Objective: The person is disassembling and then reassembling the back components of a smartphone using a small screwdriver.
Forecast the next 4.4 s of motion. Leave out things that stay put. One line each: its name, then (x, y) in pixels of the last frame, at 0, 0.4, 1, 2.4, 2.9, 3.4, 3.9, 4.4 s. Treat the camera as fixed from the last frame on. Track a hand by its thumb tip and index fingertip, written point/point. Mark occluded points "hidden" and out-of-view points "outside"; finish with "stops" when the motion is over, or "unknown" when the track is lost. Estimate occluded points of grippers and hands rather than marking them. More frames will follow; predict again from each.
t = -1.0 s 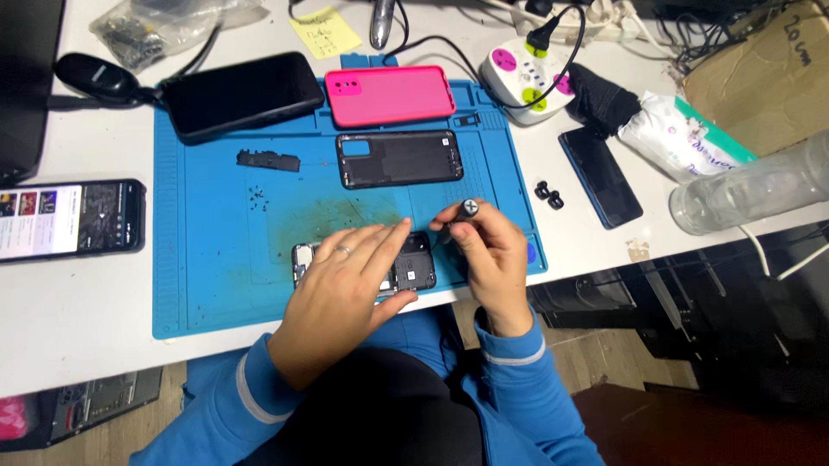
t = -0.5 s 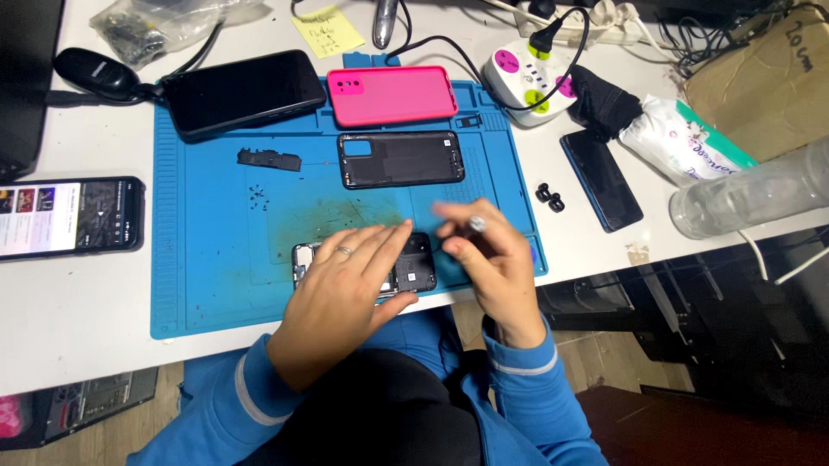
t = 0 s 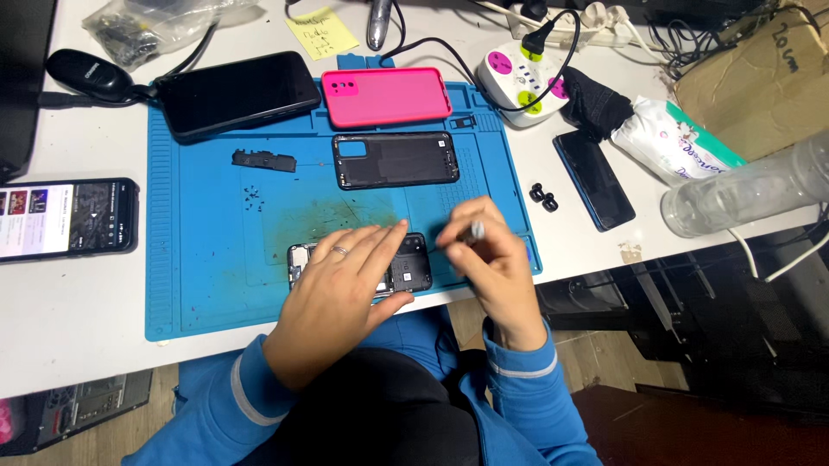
small precision screwdriver: (464, 236) (464, 228) (455, 231) (457, 231) (455, 232) (463, 228) (443, 241) (486, 208)
left hand: (409, 300)/(403, 225) (409, 299)/(404, 226) (409, 301)/(405, 227) (393, 304)/(390, 251) (391, 304)/(393, 261) (392, 304)/(394, 262) (390, 269)/(392, 245) (235, 194)/(239, 190)
right hand: (453, 245)/(444, 238) (450, 228)/(466, 220) (450, 229)/(448, 200) (468, 229)/(448, 220) (465, 231)/(444, 226) (475, 224)/(454, 220) (470, 235)/(446, 228) (503, 207)/(489, 193)

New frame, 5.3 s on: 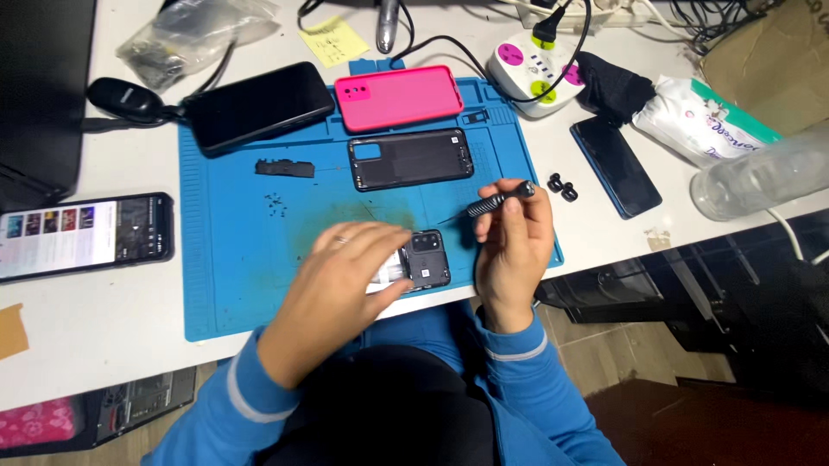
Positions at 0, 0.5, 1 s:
small precision screwdriver: (487, 205) (475, 335) (512, 300)
black plastic motherboard cover: (429, 260) (427, 258) (379, 223)
left hand: (400, 280)/(408, 239) (424, 287)/(426, 235) (365, 228)/(371, 216)
right hand: (515, 198)/(507, 184) (477, 378)/(473, 359) (519, 329)/(517, 318)

